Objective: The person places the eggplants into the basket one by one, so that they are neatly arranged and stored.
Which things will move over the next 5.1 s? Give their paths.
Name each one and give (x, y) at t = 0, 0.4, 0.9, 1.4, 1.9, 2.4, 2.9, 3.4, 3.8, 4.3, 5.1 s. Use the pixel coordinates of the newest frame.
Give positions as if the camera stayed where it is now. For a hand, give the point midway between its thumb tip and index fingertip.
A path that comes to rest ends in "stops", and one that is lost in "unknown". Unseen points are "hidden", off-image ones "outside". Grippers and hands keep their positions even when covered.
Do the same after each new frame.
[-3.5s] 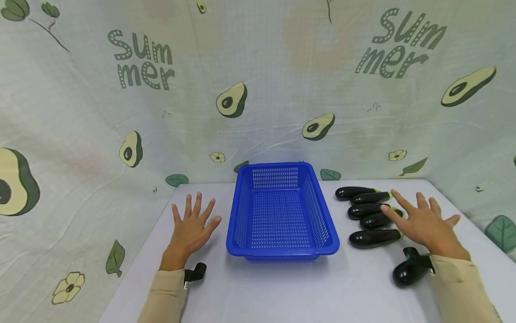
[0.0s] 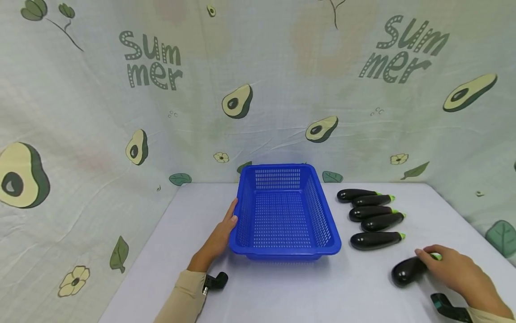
dark purple eggplant: (414, 268) (410, 266) (406, 260) (405, 252) (404, 240) (395, 235) (386, 227) (374, 216) (369, 214) (365, 209) (347, 193)

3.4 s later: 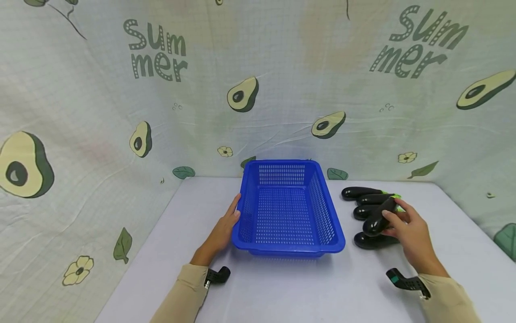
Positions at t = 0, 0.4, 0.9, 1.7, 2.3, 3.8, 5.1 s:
dark purple eggplant: (381, 216) (375, 214) (371, 208) (353, 192) (341, 187) (312, 170) (284, 176)
right hand: (396, 206) (390, 203) (387, 197) (369, 182) (357, 181) (321, 159) (293, 169)

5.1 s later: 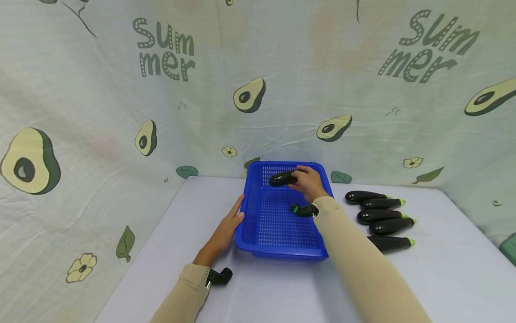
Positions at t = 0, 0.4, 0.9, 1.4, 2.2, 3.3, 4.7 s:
dark purple eggplant: (288, 178) (289, 183) (289, 183) (287, 184) (284, 187) (291, 197) (291, 197)
right hand: (297, 171) (298, 175) (300, 176) (298, 177) (297, 181) (293, 172) (356, 188)

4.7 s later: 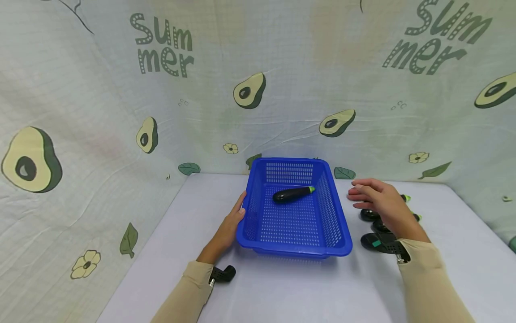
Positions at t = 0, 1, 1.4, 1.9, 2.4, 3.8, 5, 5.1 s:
right hand: (359, 185) (381, 206) (389, 211) (398, 220) (404, 225) (398, 241) (394, 244) (394, 244)

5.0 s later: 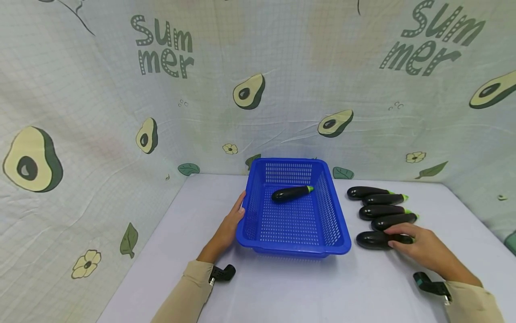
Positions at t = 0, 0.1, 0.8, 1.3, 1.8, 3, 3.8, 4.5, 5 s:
dark purple eggplant: (385, 240) (385, 239) (383, 240) (382, 239) (381, 239) (382, 232) (382, 224) (386, 222) (386, 222)
right hand: (392, 242) (392, 242) (390, 243) (388, 244) (388, 245) (392, 238) (392, 225) stops

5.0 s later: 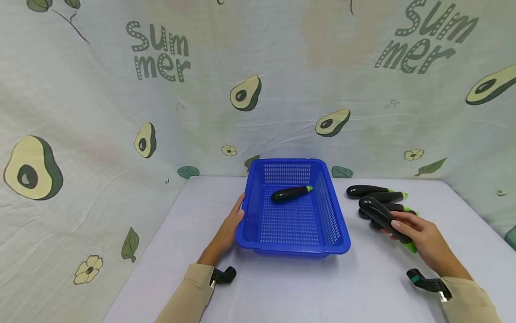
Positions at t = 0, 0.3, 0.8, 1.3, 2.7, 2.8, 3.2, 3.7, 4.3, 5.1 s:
dark purple eggplant: (385, 219) (385, 218) (384, 214) (377, 207) (334, 180) (332, 180) (325, 181) (313, 181) (305, 180) (297, 182)
right hand: (394, 220) (395, 219) (392, 216) (384, 207) (343, 182) (341, 182) (334, 183) (322, 183) (313, 182) (305, 184)

